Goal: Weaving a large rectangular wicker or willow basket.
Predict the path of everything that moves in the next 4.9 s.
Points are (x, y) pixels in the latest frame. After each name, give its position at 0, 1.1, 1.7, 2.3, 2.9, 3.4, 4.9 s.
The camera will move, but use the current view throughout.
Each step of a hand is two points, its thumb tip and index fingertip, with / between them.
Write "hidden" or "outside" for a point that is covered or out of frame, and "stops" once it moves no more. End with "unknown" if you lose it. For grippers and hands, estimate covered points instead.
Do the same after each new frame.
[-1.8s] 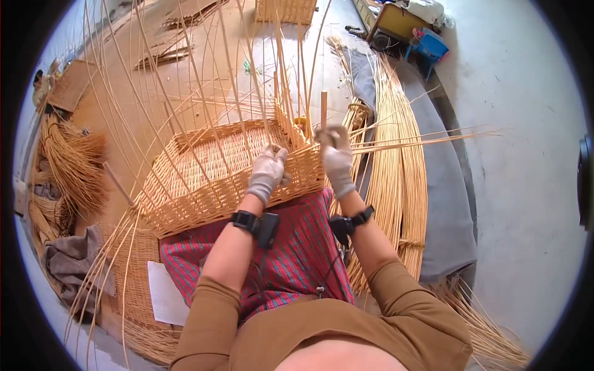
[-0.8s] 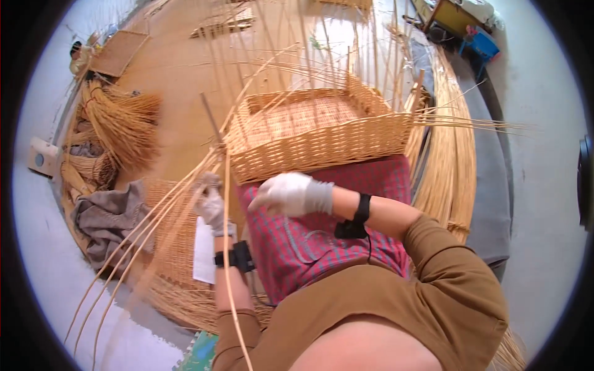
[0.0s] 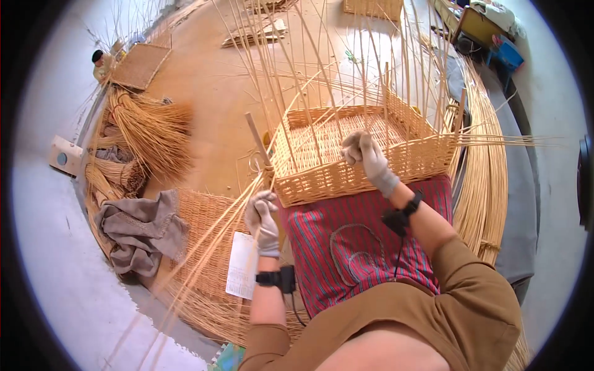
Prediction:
thin willow weaving strand: (348, 148) (287, 111) (379, 151) (392, 140) (417, 140) (425, 124) (444, 130)
left hand: (257, 196)/(263, 188) (289, 172)/(277, 166) (320, 162)/(319, 158) (324, 152)/(317, 147) (333, 143)/(330, 134) (361, 144)/(351, 150) (390, 138)/(381, 135)
right hand: (361, 137)/(352, 147) (293, 107)/(294, 79) (365, 149)/(367, 146) (386, 145)/(381, 142) (403, 138)/(404, 135) (404, 121)/(414, 96) (432, 126)/(436, 114)

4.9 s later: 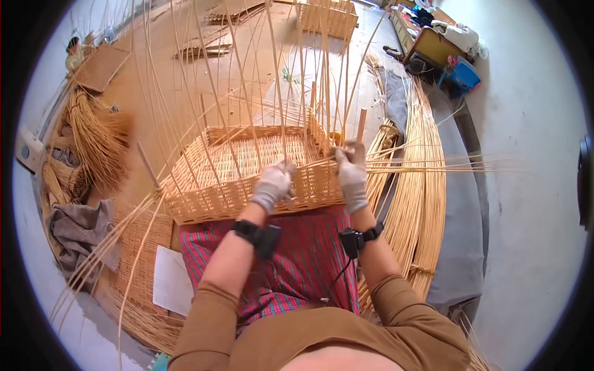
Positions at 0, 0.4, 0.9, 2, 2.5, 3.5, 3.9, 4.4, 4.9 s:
rectangular wicker basket: (255, 173) (265, 176) (266, 175) (257, 171) (262, 180) (264, 179) (266, 184) (255, 184) (261, 178)
thin willow weaving strand: (348, 154) (373, 157) (400, 148) hidden hidden hidden hidden hidden hidden
thin willow weaving strand: hidden hidden hidden hidden hidden (158, 133) (162, 142) (261, 184) (208, 144)
left hand: (282, 163)/(277, 160) (292, 165)/(282, 158) (328, 184)/(339, 155) (263, 218)/(266, 219) (244, 220)/(249, 219) (172, 211)/(169, 196) (180, 207)/(174, 197) (184, 206)/(177, 194) (202, 183)/(203, 179)
right hand: (334, 150)/(340, 137) (368, 160)/(371, 154) (399, 131)/(411, 118) (344, 148)/(353, 148) (383, 131)/(395, 125) (163, 138)/(165, 139) (166, 147)/(161, 154) (246, 180)/(244, 180) (214, 139)/(215, 114)

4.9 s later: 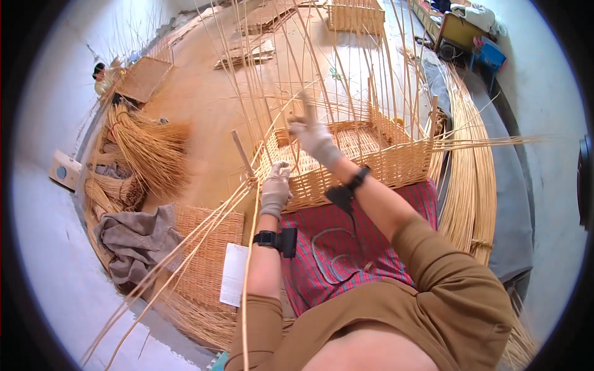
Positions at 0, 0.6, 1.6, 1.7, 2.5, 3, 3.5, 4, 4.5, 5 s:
thin willow weaving strand: (299, 130) (379, 152) (410, 147) (403, 143) (449, 127) hidden hidden hidden hidden hidden
thin willow weaving strand: hidden hidden hidden hidden hidden hidden (254, 282) (313, 181) (330, 154) (348, 159)
left hand: (287, 171)/(287, 168) (292, 162)/(284, 165) (345, 149)/(335, 138) (356, 157)/(349, 149) (390, 164)/(396, 139) (262, 202)/(260, 201) (257, 203)/(241, 186) (243, 172)/(250, 166) (270, 181)/(261, 178) (267, 178)/(252, 175)
right hand: (304, 126)/(304, 103) (363, 156)/(364, 156) (396, 149)/(397, 145) (390, 138)/(393, 126) (434, 122)/(438, 108) (351, 177)/(350, 169) (266, 277)/(262, 268) (314, 190)/(308, 199) (320, 148)/(318, 146) (341, 154)/(341, 143)

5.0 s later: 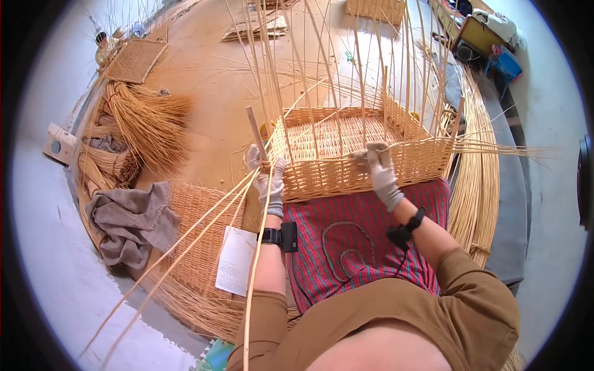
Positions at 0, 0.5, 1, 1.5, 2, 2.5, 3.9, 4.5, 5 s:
rectangular wicker basket: (355, 151) (359, 149) (360, 149) (368, 149) (363, 147) (357, 150) (364, 154) (352, 148) (352, 148)
thin willow weaving strand: (371, 150) (324, 98) (389, 103) (458, 135) (457, 136) hidden hidden hidden hidden
thin willow weaving strand: hidden hidden hidden hidden hidden hidden (318, 145) (347, 110) (361, 108)
left hand: (279, 162)/(262, 157) (322, 150)/(316, 153) (354, 166)/(368, 143) (396, 155)/(408, 135) (413, 159)/(424, 146) (262, 190)/(249, 182) (301, 171)/(301, 147) (332, 160)/(330, 127) (338, 169)/(346, 140)
right hand: (365, 145)/(366, 133) (334, 115)/(328, 90) (390, 111)/(396, 89) (448, 121)/(459, 112) (449, 140)/(455, 126) (256, 251)/(233, 235) (312, 157)/(315, 153) (340, 116)/(352, 108) (363, 115)/(368, 86)

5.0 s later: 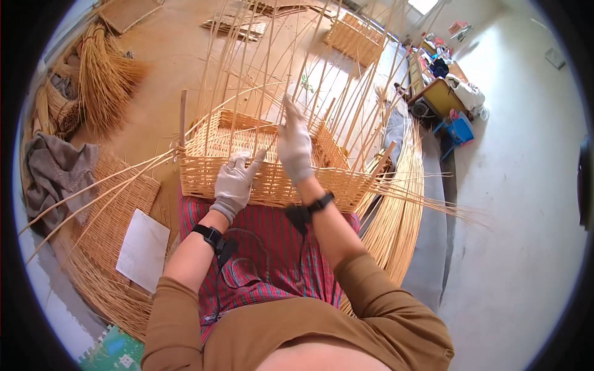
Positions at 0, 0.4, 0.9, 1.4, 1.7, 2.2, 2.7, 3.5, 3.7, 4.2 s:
rectangular wicker basket: (267, 162) (275, 163) (279, 166) (281, 169) (277, 170) (270, 167) (271, 169) (272, 169) stops
thin willow weaving strand: (286, 125) (335, 163) (355, 153) (395, 180) hidden hidden hidden hidden hidden hidden
thin willow weaving strand: hidden hidden hidden hidden hidden (146, 235) (241, 162) (289, 165) (261, 112) (319, 135)
left hand: (248, 179)/(263, 152) (292, 182)/(305, 155) (285, 177)/(306, 157) (321, 181)/(339, 166) (283, 181)/(288, 171) (173, 171)/(172, 164) (195, 160)/(194, 144) (226, 172)/(223, 152) (235, 177)/(245, 154) (268, 177)/(284, 155)
right hand: (286, 132)/(299, 106) (328, 172)/(329, 166) (342, 155)/(357, 141) (383, 175)/(389, 165) (338, 182)/(356, 166) (159, 219)/(143, 212) (251, 156)/(246, 155) (279, 157)/(282, 152) (267, 122)/(267, 97) (317, 139)/(338, 120)

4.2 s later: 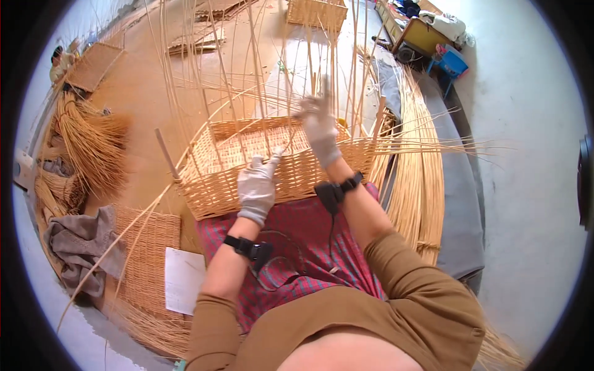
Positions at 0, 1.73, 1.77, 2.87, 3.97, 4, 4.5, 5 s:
rectangular wicker basket: (277, 165) (295, 155) (288, 157) (279, 165) (285, 165) (287, 164) (276, 166) (277, 166)
thin willow weaving strand: (306, 119) (375, 139) (374, 140) hidden hidden hidden hidden hidden
thin willow weaving strand: hidden hidden hidden (208, 127) (190, 126) (187, 122) (274, 161) (261, 133)
left hand: (272, 177)/(279, 151) (347, 149)/(347, 137) (342, 146)/(344, 138) (201, 205)/(185, 184) (196, 200)/(189, 184) (197, 199)/(189, 184) (202, 190)/(194, 176) (221, 166)/(221, 158)
right hand: (306, 124)/(319, 97) (363, 139)/(364, 120) (365, 131)/(371, 112) (189, 146)/(219, 137) (182, 131)/(195, 116) (185, 132)/(195, 117) (261, 158)/(258, 158) (253, 127)/(253, 109)

